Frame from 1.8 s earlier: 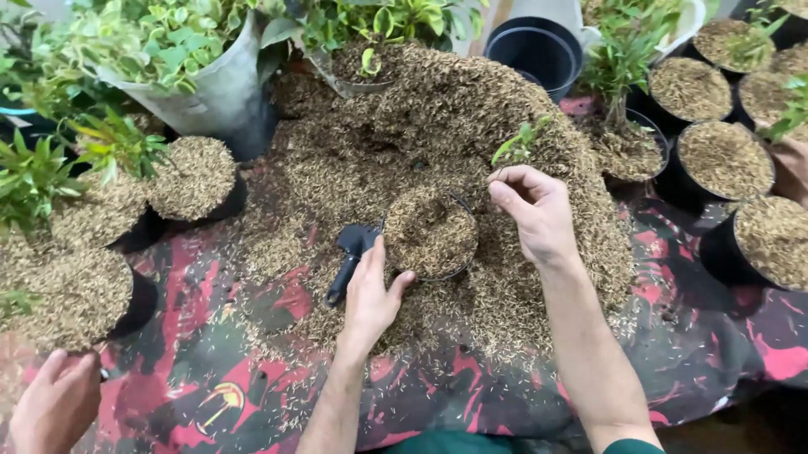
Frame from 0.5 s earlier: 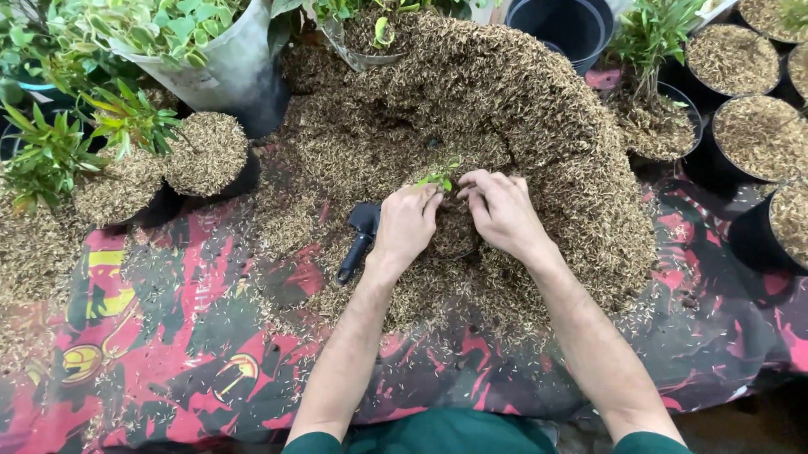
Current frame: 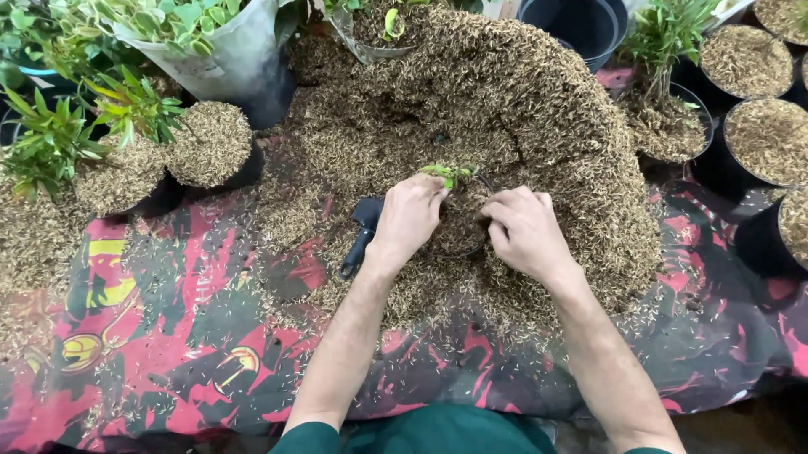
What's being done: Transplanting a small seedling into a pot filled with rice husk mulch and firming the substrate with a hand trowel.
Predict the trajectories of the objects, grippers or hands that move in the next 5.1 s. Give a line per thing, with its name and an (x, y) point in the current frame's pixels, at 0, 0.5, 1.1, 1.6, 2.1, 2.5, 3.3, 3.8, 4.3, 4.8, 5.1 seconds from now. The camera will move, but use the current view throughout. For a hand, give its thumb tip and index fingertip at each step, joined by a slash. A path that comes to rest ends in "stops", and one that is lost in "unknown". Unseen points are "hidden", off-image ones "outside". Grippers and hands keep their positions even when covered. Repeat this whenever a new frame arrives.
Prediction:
small green seedling: (448, 174) (459, 174) (460, 170) (456, 170) (445, 175) (469, 166) (456, 175) (450, 191) (471, 178) (461, 186) (459, 182)
left hand: (442, 193)/(443, 190) (449, 195)/(451, 192) (446, 194)/(451, 188) (445, 194)/(449, 187) (432, 189)/(429, 171) (428, 207)/(436, 191) (432, 209)/(436, 203) (431, 214)/(429, 206) (442, 213)/(440, 203) (441, 209)/(441, 205) (442, 245)/(423, 208)
right hand: (499, 224)/(486, 220) (492, 215)/(473, 211) (470, 195)/(457, 190) (477, 206)/(469, 199) (432, 201)/(448, 197) (444, 199)/(445, 194) (442, 207)/(453, 203) (465, 217)/(474, 210) (463, 195)/(462, 205) (460, 215)/(464, 213) (467, 239)/(469, 211)

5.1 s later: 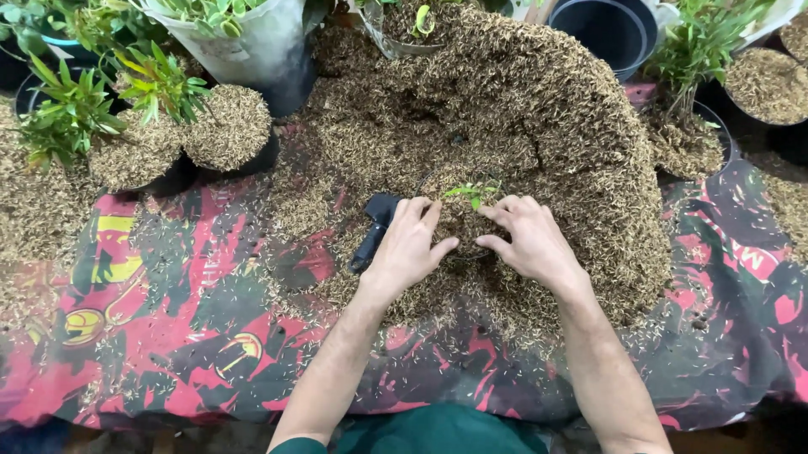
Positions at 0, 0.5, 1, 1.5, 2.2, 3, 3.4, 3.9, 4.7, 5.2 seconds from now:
black hand trowel: (376, 224) (376, 224) (376, 224) (386, 219) (389, 206) (361, 244) (388, 194) (379, 196) (359, 215) (361, 204)
black pot filled with rice husk: (465, 222) (465, 222) (465, 222) (460, 215) (467, 216) (463, 207) (461, 207) (462, 205) (460, 208) (455, 207)
left hand: (456, 247)/(438, 208) (456, 225)/(449, 205) (440, 218)/(438, 202) (392, 247)/(376, 252) (372, 241)/(361, 229) (350, 278)/(340, 288) (384, 215)/(376, 226) (369, 222)/(365, 226) (343, 257)/(340, 258) (355, 230)/(350, 237)
right hand: (482, 242)/(485, 215) (470, 219)/(470, 205) (487, 207)/(484, 200) (500, 212)/(505, 184) (505, 210)/(515, 182) (504, 200)/(498, 172) (510, 207)/(512, 181) (502, 198)/(498, 174) (506, 222)/(511, 199) (505, 221)/(507, 196)

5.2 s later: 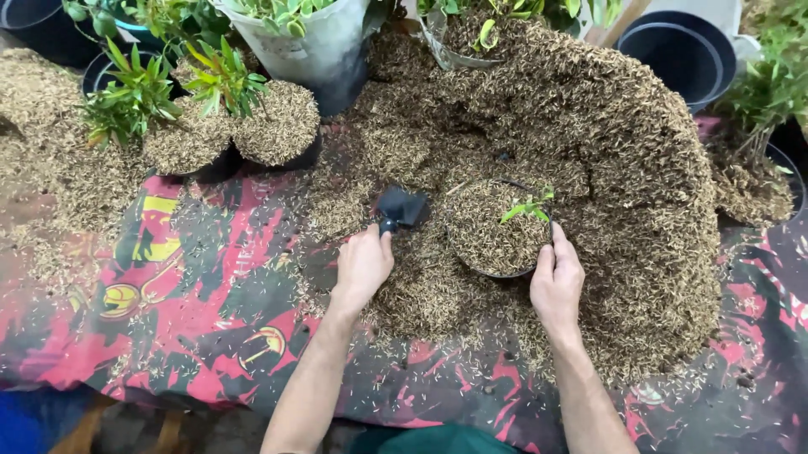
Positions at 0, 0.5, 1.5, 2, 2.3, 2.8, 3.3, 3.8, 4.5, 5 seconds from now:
black hand trowel: (398, 212) (406, 203) (387, 226) (421, 195) (423, 195) (431, 208) (450, 207) (398, 239) (426, 201) (439, 210)
left hand: (389, 238)/(382, 244) (395, 230)/(391, 226) (368, 264)/(366, 267) (415, 222)/(410, 217) (415, 220)/(411, 214) (412, 242)/(408, 222) (420, 252)/(416, 223) (384, 271)/(383, 265) (416, 226)/(415, 216) (420, 240)/(420, 218)
right hand: (547, 248)/(551, 222) (551, 232)/(546, 209) (552, 231)/(547, 208) (548, 228)/(541, 205) (554, 229)/(554, 210) (553, 235)/(547, 209) (562, 240)/(557, 224) (545, 254)/(551, 231) (550, 237)/(547, 213) (544, 255)/(548, 237)

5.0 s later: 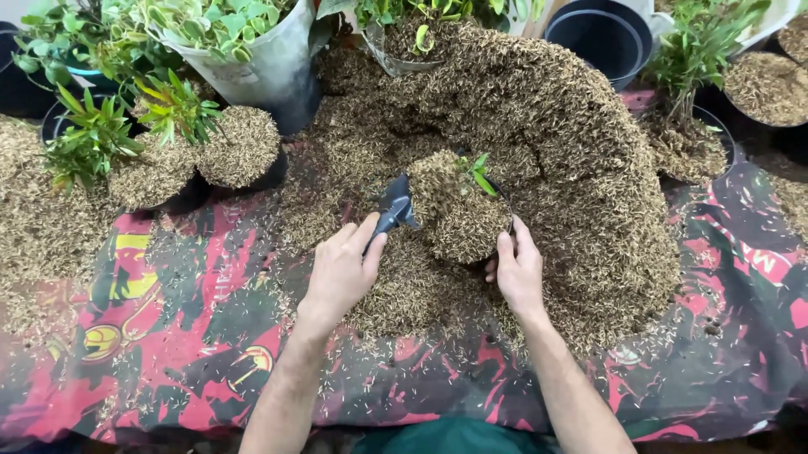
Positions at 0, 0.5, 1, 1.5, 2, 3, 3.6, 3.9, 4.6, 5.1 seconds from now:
black hand trowel: (398, 207) (390, 189) (389, 215) (402, 187) (391, 185) (366, 227) (389, 191) (393, 183) (412, 177) (386, 238)
left hand: (383, 237)/(381, 217) (367, 236)/(363, 216) (381, 244)/(380, 237) (401, 213)/(404, 211) (368, 222)/(369, 206) (348, 258)/(347, 250) (375, 217)/(376, 208) (368, 216)/(372, 200) (380, 227)/(378, 204) (386, 314)/(381, 286)
right hand: (505, 237)/(508, 220) (508, 227)/(509, 210) (508, 215)/(508, 195) (508, 222)/(505, 199) (511, 222)/(510, 205) (511, 212)/(504, 192) (502, 237)/(508, 214) (510, 213)/(506, 193) (511, 208)/(510, 195) (427, 288)/(427, 264)

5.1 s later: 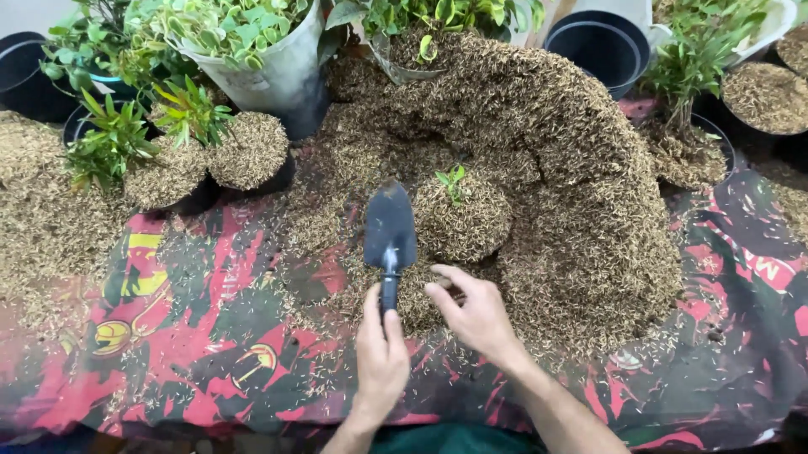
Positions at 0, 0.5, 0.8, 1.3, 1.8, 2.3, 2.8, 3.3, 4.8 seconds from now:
black hand trowel: (390, 238) (454, 248) (463, 232) (464, 231) (462, 231) (463, 230) (521, 235) (498, 191) (524, 224)
left hand: (389, 311)/(385, 285) (405, 281)/(406, 265) (439, 220)/(395, 179) (450, 216)/(418, 178) (449, 221)/(420, 198) (449, 221)/(421, 199) (415, 201)/(401, 191) (454, 178)/(453, 175) (439, 196)/(423, 173)
right hand: (429, 287)/(430, 264) (492, 285)/(488, 261) (506, 253)/(488, 230) (489, 246)/(476, 227) (492, 245)/(474, 228) (492, 245)/(476, 230) (559, 258)/(540, 232) (525, 212)/(507, 193) (554, 251)/(533, 226)

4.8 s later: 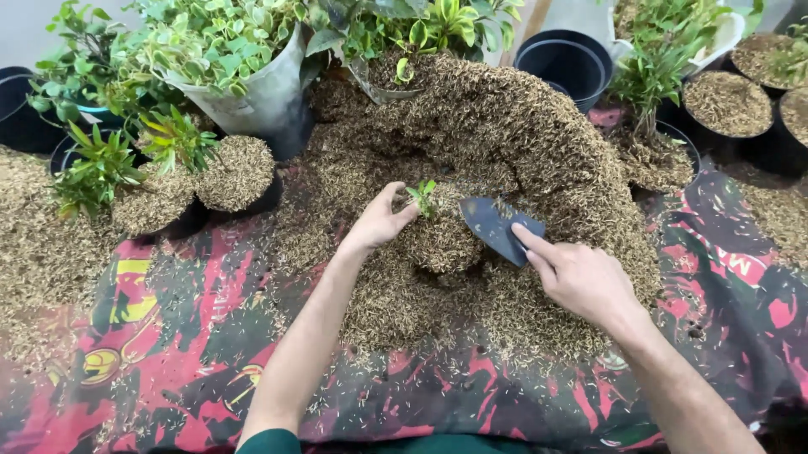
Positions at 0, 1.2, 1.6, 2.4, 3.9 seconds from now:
black hand trowel: (502, 231) (488, 251) (465, 275) (440, 254) (455, 282)
left hand: (421, 208)/(406, 186) (411, 212)/(394, 196) (400, 237)/(402, 238) (403, 242)/(396, 236) (405, 254)/(406, 254)
right hand: (532, 256)/(512, 233) (518, 278)/(499, 256) (496, 301)/(476, 278) (466, 272)/(452, 252) (485, 307)/(464, 281)

